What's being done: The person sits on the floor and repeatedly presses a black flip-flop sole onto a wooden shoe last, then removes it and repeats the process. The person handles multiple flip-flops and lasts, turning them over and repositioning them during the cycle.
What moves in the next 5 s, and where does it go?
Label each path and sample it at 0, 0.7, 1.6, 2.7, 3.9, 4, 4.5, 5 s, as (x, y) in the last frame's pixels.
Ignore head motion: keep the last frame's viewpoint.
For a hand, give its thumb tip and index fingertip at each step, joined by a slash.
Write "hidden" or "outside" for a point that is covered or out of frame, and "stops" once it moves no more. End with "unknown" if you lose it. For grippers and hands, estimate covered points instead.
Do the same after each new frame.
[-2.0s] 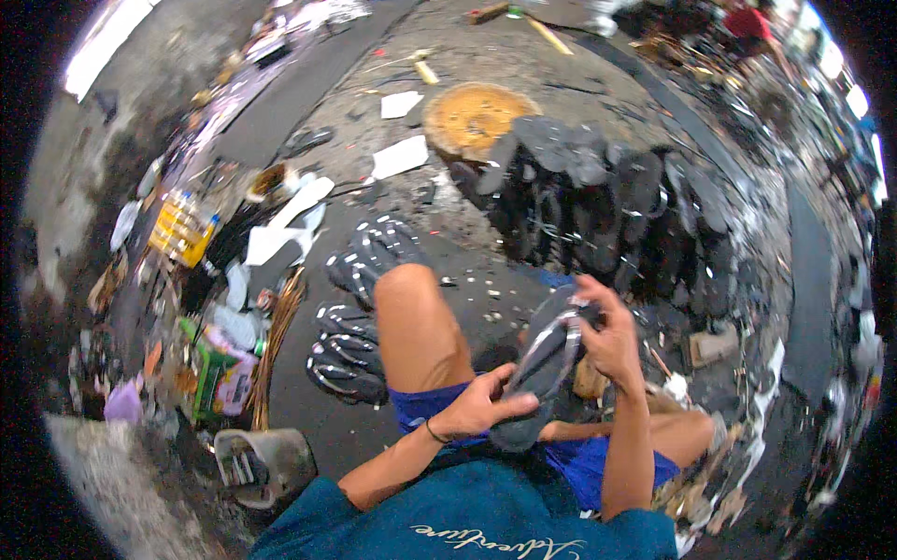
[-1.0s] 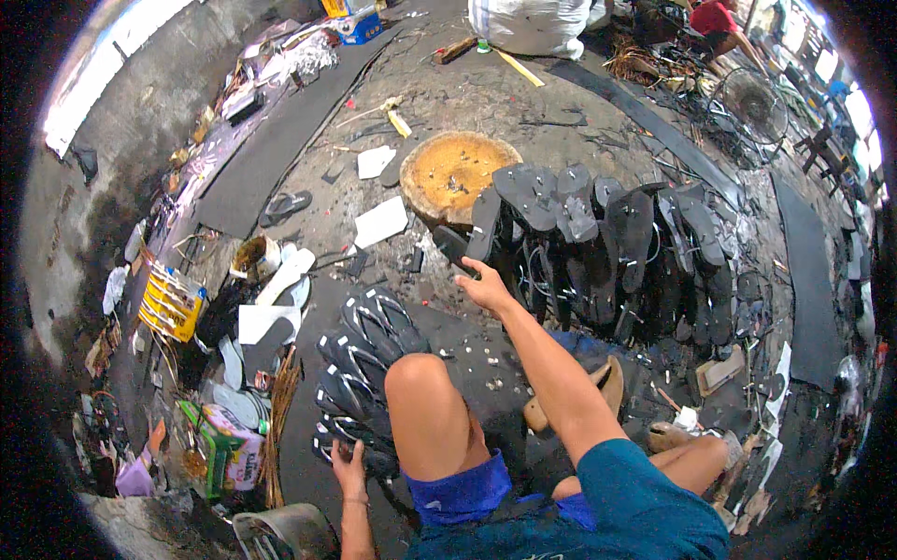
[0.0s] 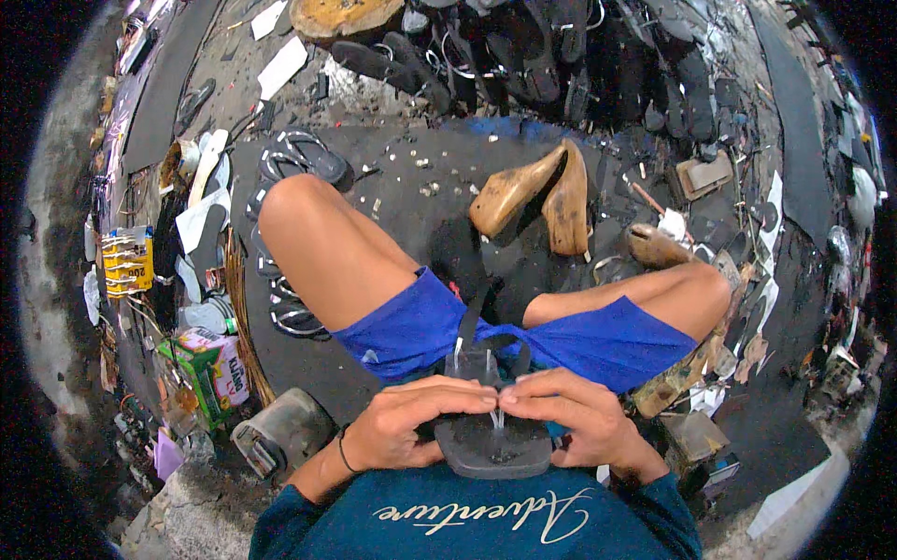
black flip-flop with silver strap: (491, 427) (419, 324) (371, 206) (426, 219) (509, 287) (554, 260) (488, 254) (576, 357)
wooden shoe last: (512, 193) (512, 188) (480, 324) (448, 217) (451, 352) (479, 346) (504, 282) (578, 390)
left hand: (470, 444)/(483, 405) (430, 327)/(428, 279) (378, 223)/(420, 210) (464, 272)/(435, 210) (412, 489)/(448, 315) (422, 498)/(449, 307) (536, 395)/(444, 226) (511, 383)/(495, 396)
right hand: (526, 450)/(501, 403) (484, 193)/(544, 180) (525, 375)/(521, 321) (459, 309)/(502, 250) (503, 388)/(486, 401) (485, 370)/(475, 363) (501, 428)/(487, 300) (613, 415)/(557, 335)

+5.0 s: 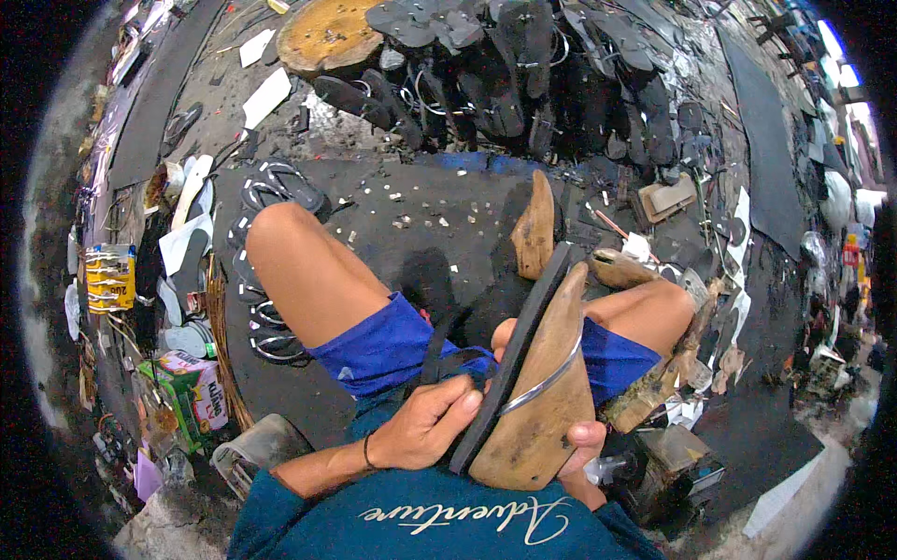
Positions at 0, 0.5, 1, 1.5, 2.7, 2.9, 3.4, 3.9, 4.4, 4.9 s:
black flip-flop with silver strap: (516, 353) (532, 330) (463, 285) (260, 240) hidden hidden hidden hidden hidden hidden
black flip-flop with silver strap: hidden hidden hidden hidden (446, 283) (465, 377) (461, 406) (400, 305) (390, 279) (343, 259)
wooden shoe last: (540, 399) (555, 395) (465, 341) (432, 293) (490, 218) (490, 218) (490, 218) (479, 197) (488, 207) (391, 331)
left hand: (477, 396)/(464, 411) (462, 398)/(479, 372) (429, 366)/(422, 316) (216, 253)/(244, 224) (435, 276)/(431, 234) (438, 395)/(452, 362) (441, 427)/(440, 394) (411, 322)/(428, 316) (384, 274)/(415, 261) (315, 288)/(383, 254)
right hand: (576, 422)/(520, 353) (526, 434)/(495, 345) (436, 362)/(468, 298) (465, 328)/(475, 279) (475, 332)/(495, 304) (477, 401)/(474, 359) (462, 413)/(455, 381) (450, 246)/(482, 208) (499, 236)/(494, 226) (433, 399)/(455, 338)

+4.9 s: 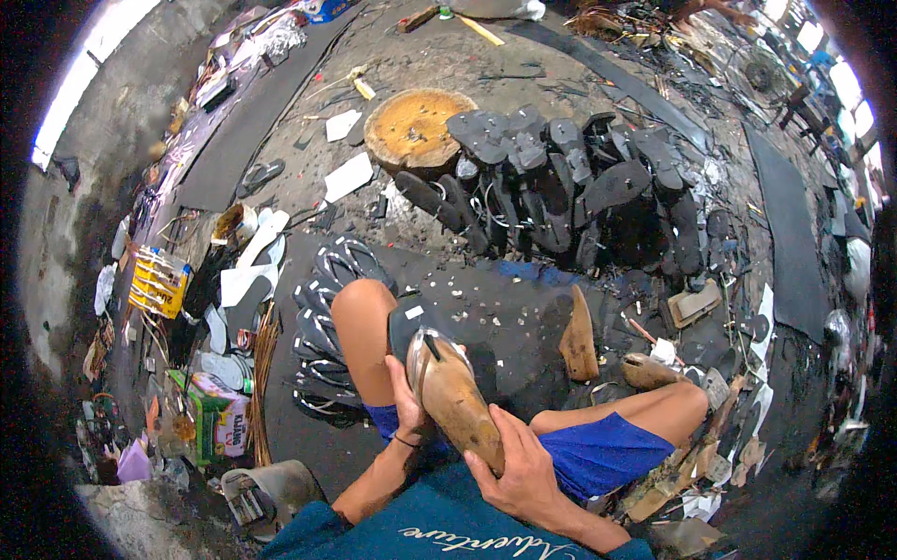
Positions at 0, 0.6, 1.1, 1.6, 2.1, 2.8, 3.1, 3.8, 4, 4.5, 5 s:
black flip-flop with silver strap: (413, 336) (429, 343) (454, 341) (513, 394) (474, 323) (554, 415) (532, 424) (514, 377) (512, 379) (472, 357) (479, 369)
wooden shoe last: (455, 396) (437, 346) (466, 343) (477, 424) (477, 350) (574, 452) (563, 453) (532, 410) (524, 398) (503, 368) (527, 319)
left hand: (385, 355)/(447, 338) (407, 342)/(431, 329) (452, 346)/(455, 330) (441, 463)/(459, 423) (497, 449)/(459, 349) (513, 432)/(500, 445) (475, 471)/(463, 488) (478, 432)/(477, 394) (468, 430)/(472, 403) (443, 298)/(477, 297) (457, 323)/(512, 332)
right hand: (477, 459)/(504, 411) (446, 405)/(480, 362) (458, 425)/(492, 371) (508, 453)/(494, 471) (503, 450)/(501, 402) (598, 474)/(560, 417) (581, 498)/(542, 451) (479, 433)/(511, 392) (475, 429)/(507, 391) (509, 403)/(529, 365) (519, 318)/(520, 292)

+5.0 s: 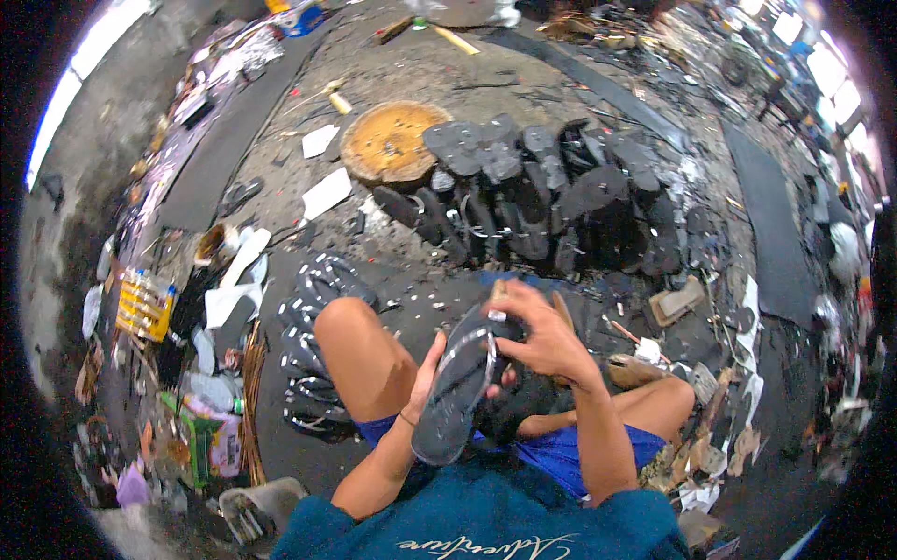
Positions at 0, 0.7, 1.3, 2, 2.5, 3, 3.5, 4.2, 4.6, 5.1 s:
black flip-flop with silver strap: (462, 381) (302, 335) hidden hidden hidden hidden hidden hidden hidden hidden
black flip-flop with silver strap: (589, 195) (596, 182) (516, 464) (454, 415) (443, 380) (408, 375) (431, 326) (438, 366) (414, 361) (434, 341)
wooden shoe last: (561, 308) (561, 308) (561, 308) (561, 308) (564, 329) (420, 381) (439, 339) (472, 387) (441, 372) (466, 373)
left hand: (439, 337)/(493, 343) (312, 348)/(287, 330) (486, 485)/(502, 455) (441, 437)/(427, 414) (448, 376)/(463, 361) (381, 377)/(441, 360) (428, 358)/(439, 340) (489, 370)/(470, 330) (498, 392)/(477, 345) (459, 442)/(438, 364)
right hand: (500, 329)/(499, 303) (598, 191)/(604, 195) (528, 495)/(526, 454) (511, 387)/(514, 353) (567, 349)/(572, 338) (442, 436)/(465, 389) (454, 403)/(480, 358) (439, 445)/(473, 388) (443, 436)/(430, 431) (495, 449)/(506, 398)

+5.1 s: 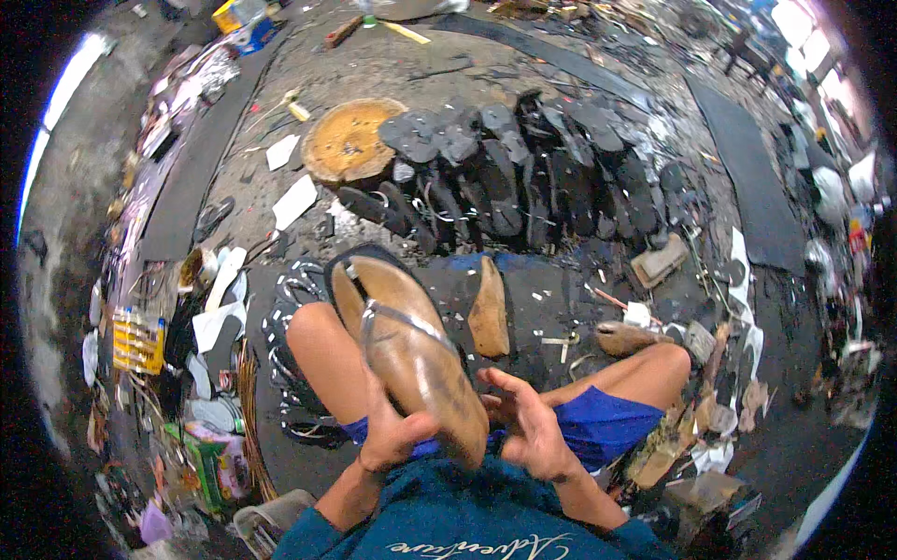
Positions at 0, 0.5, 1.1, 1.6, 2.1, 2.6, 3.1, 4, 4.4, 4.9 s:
black flip-flop with silver strap: (392, 329) (512, 382) (528, 419) (507, 414) (521, 375) (492, 377) (450, 334) (499, 365) (398, 278) (350, 242)
black flip-flop with silver strap: hidden hidden hidden hidden hidden hidden hidden hidden (539, 225) (540, 245)
wooden shoe last: (418, 357) (530, 414) (550, 454) (535, 445) (550, 418) (519, 388) (489, 359) (541, 288) stops
left hand: (434, 431)/(410, 353) (469, 405)/(460, 374) (493, 449)/(490, 463) (475, 463)/(468, 479) (471, 439)/(470, 390) (462, 435)/(449, 392) (418, 299)/(470, 293) (489, 399)/(499, 387) (408, 310)/(411, 303) (438, 308)/(418, 281)
right hand: (479, 434)/(485, 381) (557, 440)/(513, 375) (586, 458)/(530, 439) (577, 466)/(522, 429) (528, 455)/(520, 373) (465, 429)/(500, 380) (501, 404)/(530, 349) (498, 308)/(507, 298) (512, 268)/(524, 245) (545, 308)/(553, 288)

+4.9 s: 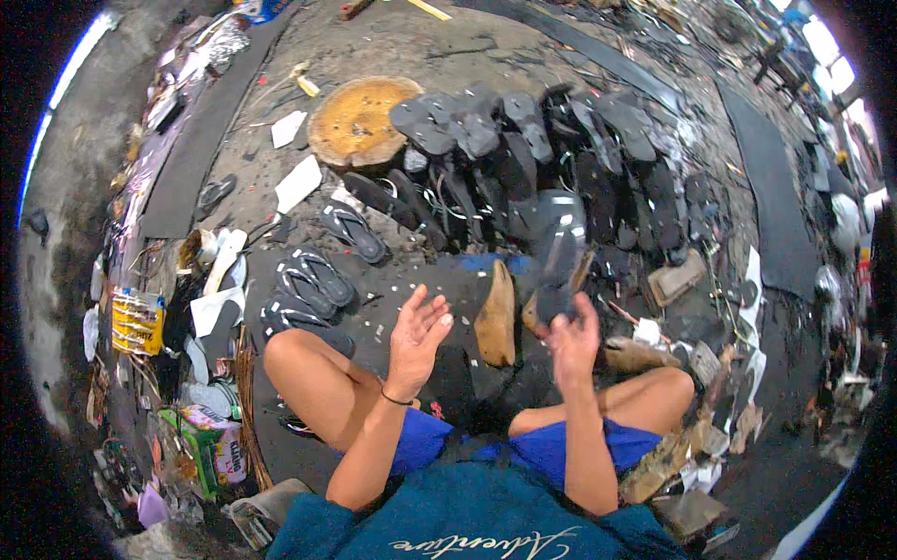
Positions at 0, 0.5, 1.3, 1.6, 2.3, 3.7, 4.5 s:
black flip-flop with silver strap: (558, 255) (472, 502) (413, 433) (436, 419) (389, 396) (408, 371) (504, 397)
wooden shoe last: (496, 319) (496, 319) (499, 305) (518, 318) (393, 405) (402, 376) (531, 445)
left hand: (444, 321)/(425, 288) (455, 511)/(469, 489) (419, 430)/(398, 391) (444, 437)/(454, 396) (362, 394)/(411, 373) (426, 376)/(415, 330) (492, 460)/(473, 403)
right hand: (556, 324)/(567, 301) (498, 514)/(486, 482) (465, 343)/(491, 300) (530, 337)/(532, 311) (418, 444)/(439, 405) (442, 451)/(432, 456) (514, 497)/(485, 433)

